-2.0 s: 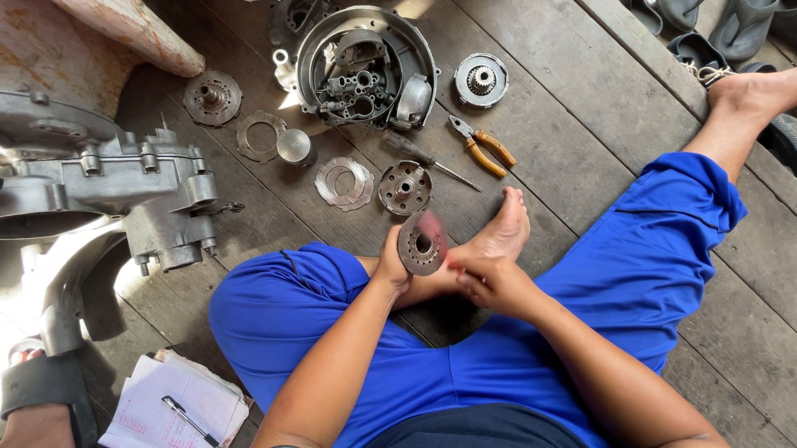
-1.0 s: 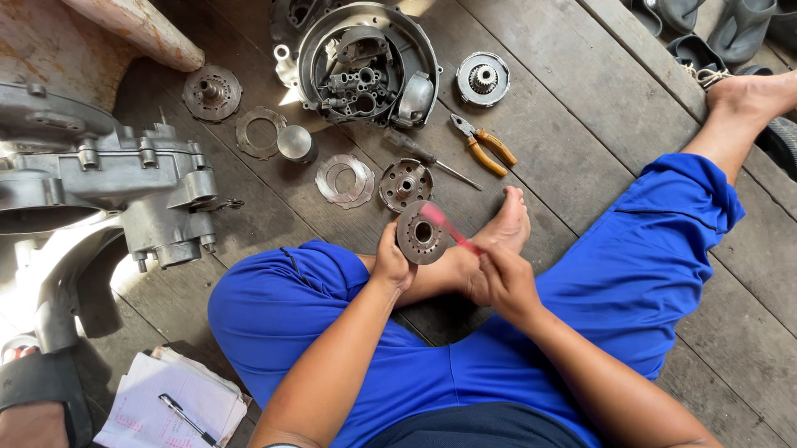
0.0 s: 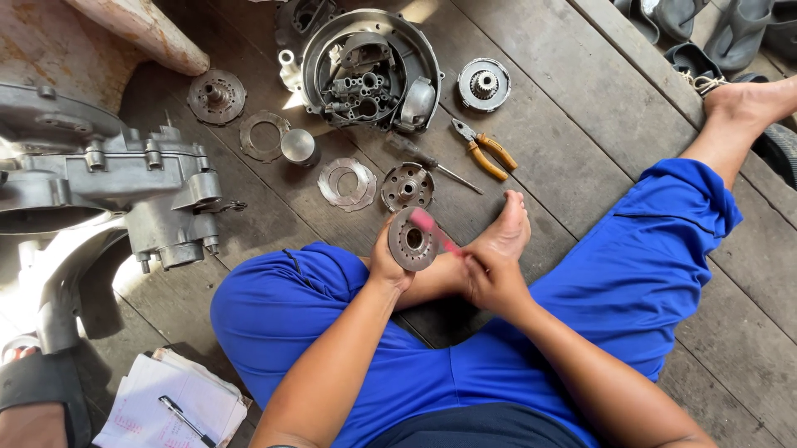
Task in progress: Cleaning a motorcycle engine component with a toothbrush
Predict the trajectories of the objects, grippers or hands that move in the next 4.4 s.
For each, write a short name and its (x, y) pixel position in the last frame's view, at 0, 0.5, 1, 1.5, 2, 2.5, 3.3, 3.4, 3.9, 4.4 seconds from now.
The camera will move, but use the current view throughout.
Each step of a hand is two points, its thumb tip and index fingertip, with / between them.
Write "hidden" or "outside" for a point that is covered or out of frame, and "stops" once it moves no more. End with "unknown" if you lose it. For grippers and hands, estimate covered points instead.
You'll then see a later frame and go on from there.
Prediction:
pink toothbrush: (446, 241) (450, 240) (444, 263) (436, 275) (450, 247) (453, 241) (452, 252) (460, 241) (456, 256) (463, 252)
left hand: (396, 218)/(413, 226) (408, 220)/(415, 230) (408, 221)/(415, 230) (412, 222)/(418, 232) (415, 222)/(424, 232) (410, 220)/(420, 225) (392, 218)/(399, 226) (395, 212)/(402, 222) (406, 213)/(412, 221) (418, 218)/(423, 226)
right hand: (464, 261)/(456, 250) (462, 262)/(455, 254) (458, 277)/(450, 269) (452, 286)/(446, 286) (467, 264)/(456, 257) (468, 262)/(461, 257) (475, 266)/(466, 262) (482, 258)/(473, 254) (481, 267)/(473, 261) (486, 263)/(477, 257)

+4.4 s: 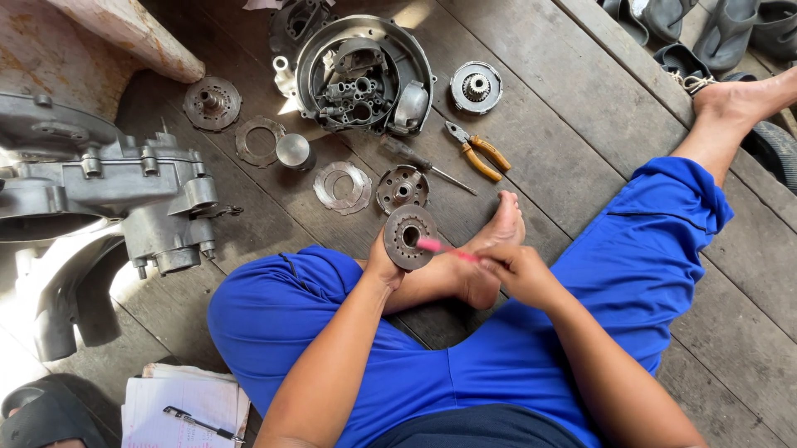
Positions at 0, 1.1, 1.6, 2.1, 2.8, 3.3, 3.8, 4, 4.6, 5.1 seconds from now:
round metal clutch hub plate: (411, 236) (422, 252) (422, 246) (412, 234) (408, 233) (402, 232) (410, 235) stops
pink toothbrush: (458, 253) (457, 246) (460, 251) (454, 260) (451, 246) (450, 262) (444, 268) (450, 245) (441, 270) (436, 257)
left hand: (413, 220)/(418, 227) (431, 232)/(433, 239) (413, 224)/(418, 234) (409, 220)/(418, 226) (389, 224)/(401, 227) (385, 225)/(397, 225) (397, 228)/(400, 228) (394, 226)/(408, 230) (388, 226)/(399, 224) (389, 224)/(397, 218)
right hand: (482, 263)/(473, 257) (475, 252)/(470, 246) (483, 258)/(475, 254) (476, 271)/(470, 265) (470, 265)/(467, 261) (471, 281)/(466, 276) (460, 285)/(459, 283) (466, 265)/(464, 262) (461, 291)/(458, 288) (455, 278)/(452, 274)

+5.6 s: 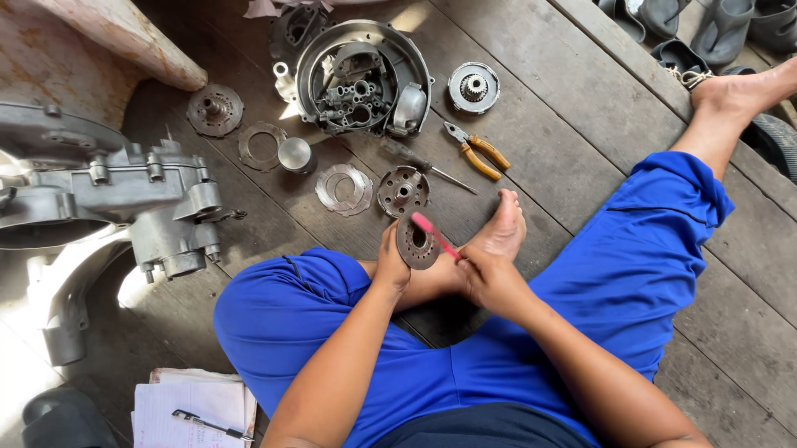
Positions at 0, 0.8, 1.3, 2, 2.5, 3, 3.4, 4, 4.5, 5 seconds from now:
pink toothbrush: (446, 245) (445, 241) (436, 257) (429, 252) (426, 250) (427, 253) (429, 252) (427, 246) (450, 243) (449, 262)
left hand: (398, 225)/(416, 232) (398, 225)/(409, 229) (379, 209)/(402, 208) (419, 231)/(411, 218) (417, 232)/(406, 221) (420, 233)/(409, 221) (421, 241)/(416, 226) (421, 233)/(410, 224) (376, 210)/(404, 210) (380, 215)/(402, 210)
right hand: (457, 264)/(454, 262) (457, 263)/(455, 264) (455, 281)/(454, 275) (626, 355)/(613, 354) unknown

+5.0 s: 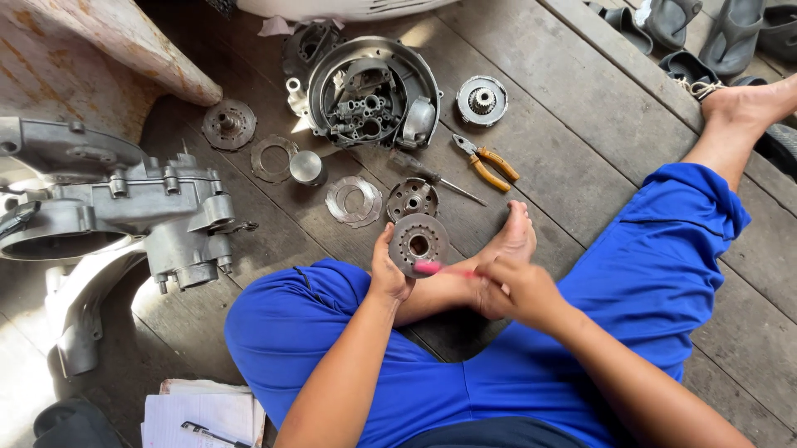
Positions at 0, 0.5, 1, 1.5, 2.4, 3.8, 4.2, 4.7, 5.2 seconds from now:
round metal clutch hub plate: (418, 245) (420, 243) (420, 247) (422, 249) (429, 251) (435, 258) (434, 257) stops
pink toothbrush: (458, 271) (463, 287) (478, 253) (478, 251) (459, 256) (459, 261) (473, 242) (458, 263) (450, 274)
left hand: (389, 225)/(411, 219) (388, 222)/(409, 219) (391, 223)/(413, 222) (395, 225)/(415, 224) (403, 228)/(416, 224) (413, 235)/(430, 229) (410, 233)/(428, 230) (403, 232)/(422, 232) (402, 231)/(421, 229)
right hand: (489, 275)/(477, 263) (488, 286)/(483, 280) (491, 270)/(491, 264) (492, 267)/(490, 262) (473, 264)/(473, 259) (477, 264)/(477, 261) (482, 258)/(484, 256) (475, 263)/(477, 263) (467, 273)/(468, 270)

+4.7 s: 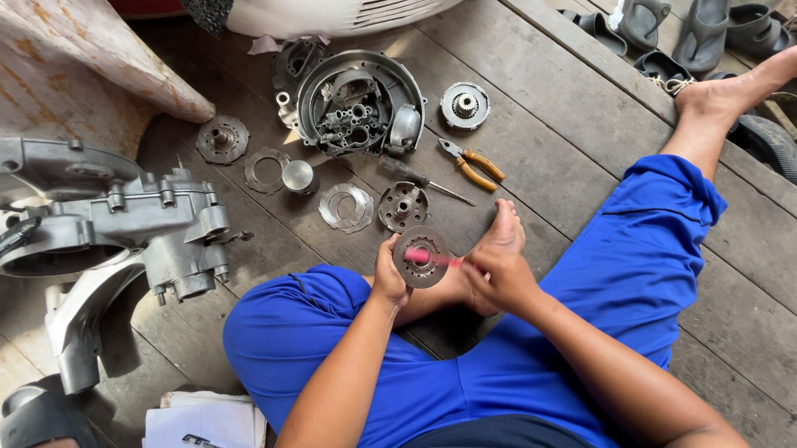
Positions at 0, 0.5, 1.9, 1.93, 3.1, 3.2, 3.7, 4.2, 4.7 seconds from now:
pink toothbrush: (448, 261) (441, 273) (461, 252) (464, 249) (462, 265) (457, 273) (463, 256) stops
right hand: (464, 261)/(467, 260) (457, 271)/(459, 268) (475, 269)/(476, 268) (476, 268)/(478, 267) (482, 269)/(481, 268) (479, 276)/(478, 273) (480, 271)/(479, 269) stops

